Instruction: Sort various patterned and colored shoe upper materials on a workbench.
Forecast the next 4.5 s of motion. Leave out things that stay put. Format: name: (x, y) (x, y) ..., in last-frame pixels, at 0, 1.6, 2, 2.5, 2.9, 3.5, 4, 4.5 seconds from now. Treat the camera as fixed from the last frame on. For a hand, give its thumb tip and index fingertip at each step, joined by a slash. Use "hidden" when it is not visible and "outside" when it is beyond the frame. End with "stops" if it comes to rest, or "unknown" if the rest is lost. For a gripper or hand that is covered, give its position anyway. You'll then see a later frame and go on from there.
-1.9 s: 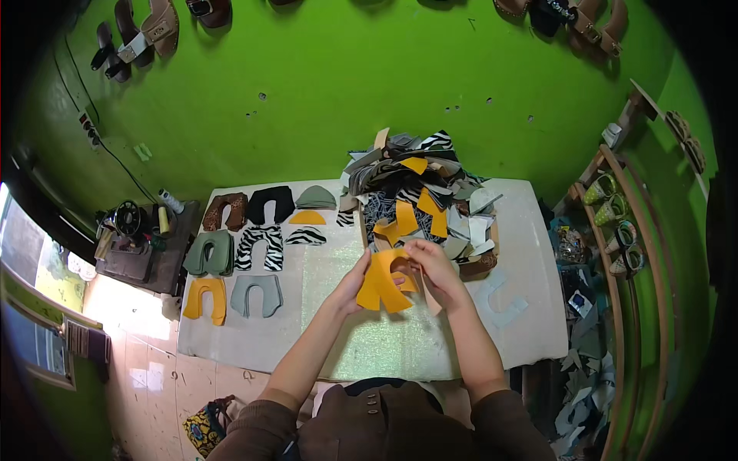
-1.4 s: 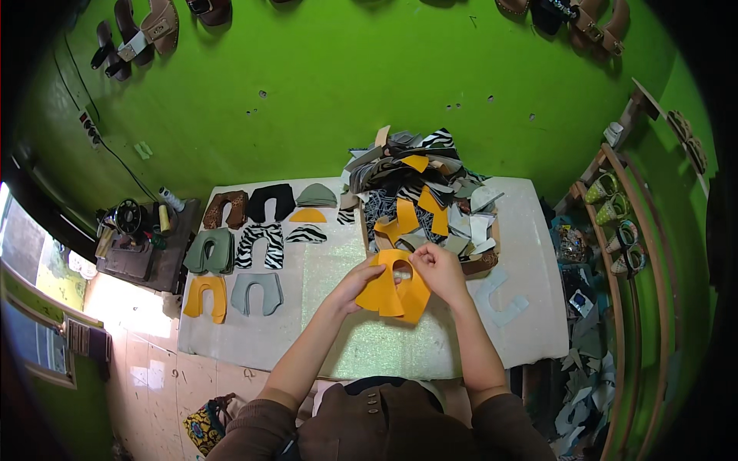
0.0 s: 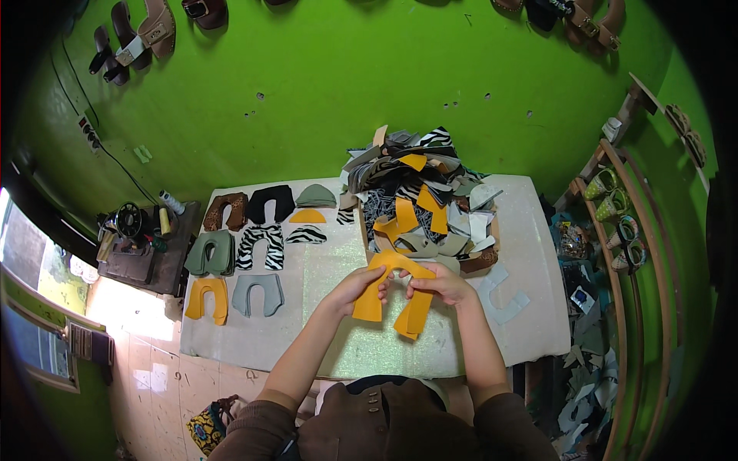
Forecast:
yellow U-shaped shoe upper pieces: (392, 265) (334, 288) (289, 294) (240, 300) (220, 293) stops
left hand: (384, 268)/(392, 277) (326, 300)/(307, 269) (271, 294)/(275, 290) (228, 305)/(241, 306) (212, 306)/(214, 301) (210, 300)/(207, 290) (216, 304)/(203, 287) (208, 304)/(201, 293)
right hand: (410, 284)/(401, 281) (343, 289)/(345, 291) (297, 300)/(297, 298) (251, 307)/(253, 307) (240, 312)/(238, 302) (233, 301)/(240, 294) (229, 310)/(235, 289) (232, 299)/(239, 285)

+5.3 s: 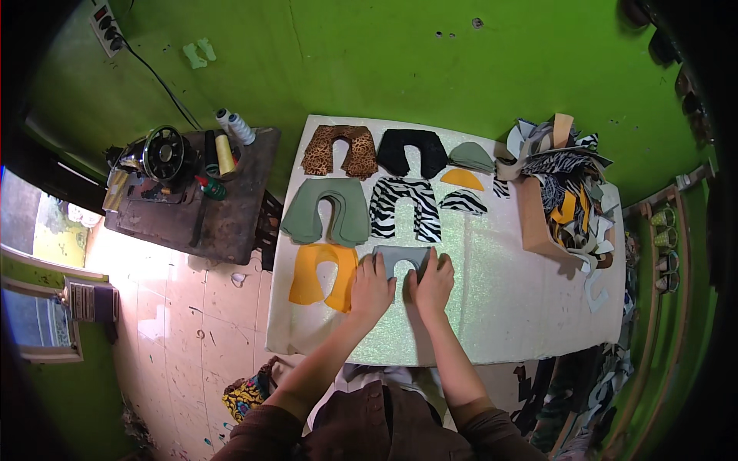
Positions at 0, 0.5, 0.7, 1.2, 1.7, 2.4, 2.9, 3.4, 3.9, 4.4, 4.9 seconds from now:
yellow U-shaped shoe upper pieces: hidden hidden hidden hidden hidden (596, 204) (582, 199) (574, 200) (538, 213) (437, 246) (344, 266)
left hand: (390, 278)/(379, 253) (394, 272)/(383, 244) (399, 273)/(385, 246) (409, 275)/(400, 251) (513, 249)/(513, 229) (562, 219)/(568, 198) (571, 205)/(563, 190) (554, 224)/(554, 208) (516, 220)/(515, 215) (408, 260)/(413, 247) (321, 289)/(322, 273)
right hand: (419, 270)/(434, 249) (424, 266)/(434, 250) (424, 267)/(434, 249) (420, 274)/(429, 253) (526, 250)/(528, 235) (570, 216)/(569, 210) (591, 201)/(593, 192) (582, 213)/(575, 208) (549, 230)/(540, 212) (455, 263)/(441, 246) (368, 284)/(358, 271)

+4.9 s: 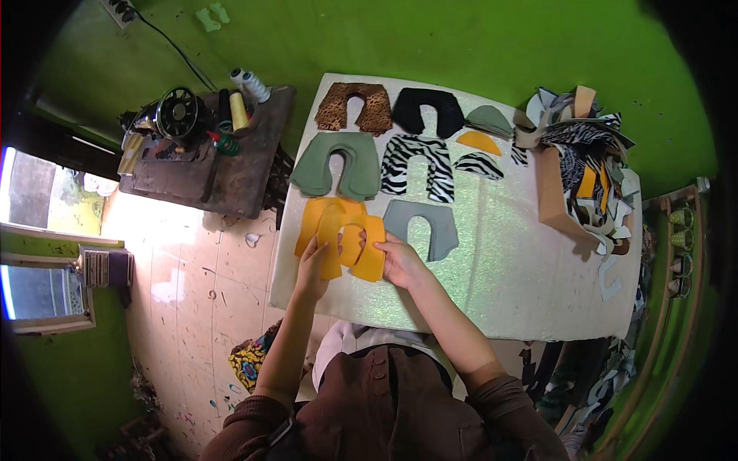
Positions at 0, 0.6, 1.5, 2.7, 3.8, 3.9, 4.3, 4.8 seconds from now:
yellow U-shaped shoe upper pieces: (352, 221) (333, 209) (333, 208) (338, 210) stops
yellow U-shaped shoe upper pieces: (590, 182) (590, 182) (590, 182) (590, 182) (591, 169) (594, 171) (599, 191) (605, 197)
left hand: (328, 245)/(331, 229) (310, 228)/(313, 213) (332, 237)/(323, 212) (517, 245)/(538, 226) (573, 191)/(572, 181) (577, 190)/(572, 180) (588, 193)/(585, 178) (595, 190)/(596, 184)
right hand: (375, 242)/(367, 229) (359, 233)/(358, 212) (339, 241)/(348, 214) (530, 254)/(536, 238) (607, 182)/(605, 176) (611, 188)/(610, 181) (601, 218)/(604, 208) (611, 202)/(616, 186)

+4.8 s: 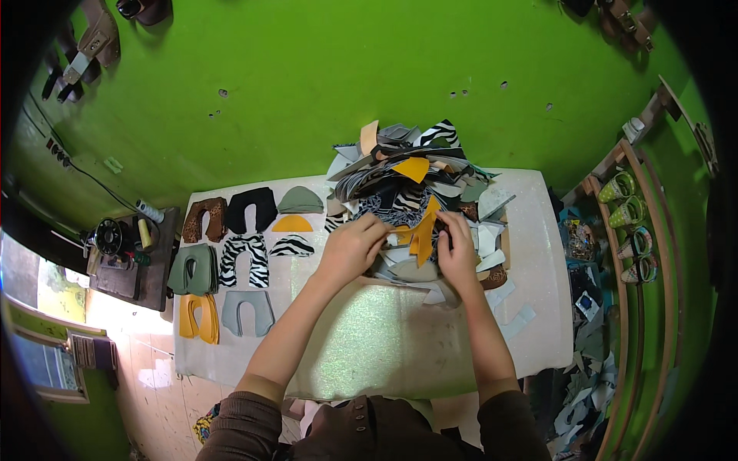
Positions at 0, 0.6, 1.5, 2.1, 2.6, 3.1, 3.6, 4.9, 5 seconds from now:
yellow U-shaped shoe upper pieces: (420, 234) (380, 219) (384, 269) (372, 272) (388, 254) (373, 257) (354, 252) (208, 307) (207, 304)
left hand: (384, 236)/(386, 228) (352, 217)/(365, 201) (367, 215)/(390, 215) (390, 246)/(388, 213) (383, 258)/(379, 212) (347, 274)/(372, 253) (335, 273)/(347, 267) (202, 330)/(205, 325) (201, 328)/(204, 324)
right hand: (445, 234)/(442, 213) (441, 205)/(442, 200) (386, 258)/(386, 235) (390, 267)/(389, 246) (410, 273)/(401, 259) (407, 248)/(399, 245) (377, 273)/(367, 260) (225, 322)/(223, 320) (223, 320)/(222, 317)

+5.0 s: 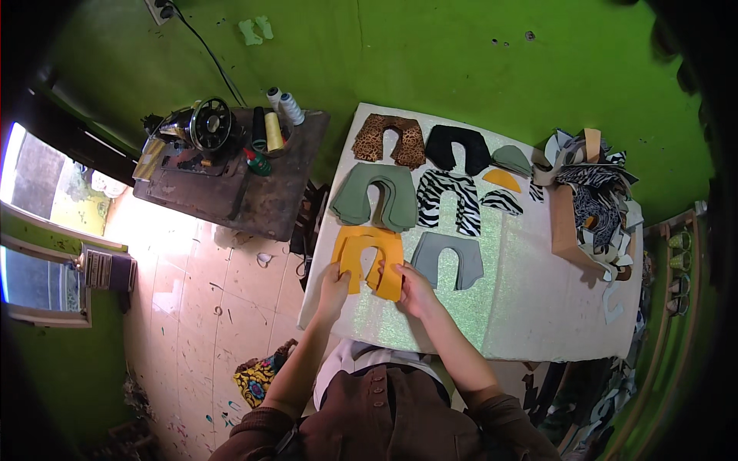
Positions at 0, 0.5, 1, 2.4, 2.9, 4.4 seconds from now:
left hand: (349, 271)/(351, 266) (345, 263)/(346, 256) (351, 262)/(331, 240) (385, 279)/(371, 254) (389, 292)/(381, 265) (470, 287)/(468, 267)
right hand: (398, 265)/(388, 261) (393, 260)/(390, 247) (399, 265)/(400, 249) (395, 276)/(405, 254) (397, 282)/(407, 258) (480, 290)/(481, 273)

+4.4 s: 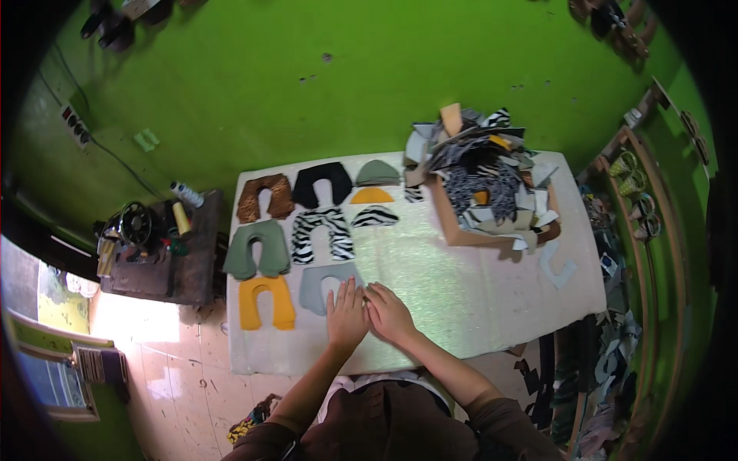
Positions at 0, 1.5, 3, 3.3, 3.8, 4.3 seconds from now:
olive green U-shaped shoe upper: hidden (502, 194) (448, 269) (433, 236) (439, 228) (444, 229)
left hand: (364, 306)/(358, 289) (464, 230)/(461, 215) (452, 274)/(453, 272) (436, 232)/(441, 233) (440, 222)/(445, 220) (444, 224)/(452, 228)
right hand: (371, 306)/(366, 290) (516, 193)/(505, 185) (472, 260)/(460, 255) (497, 223)/(489, 216) (484, 236)/(480, 224) (485, 235)/(481, 228)

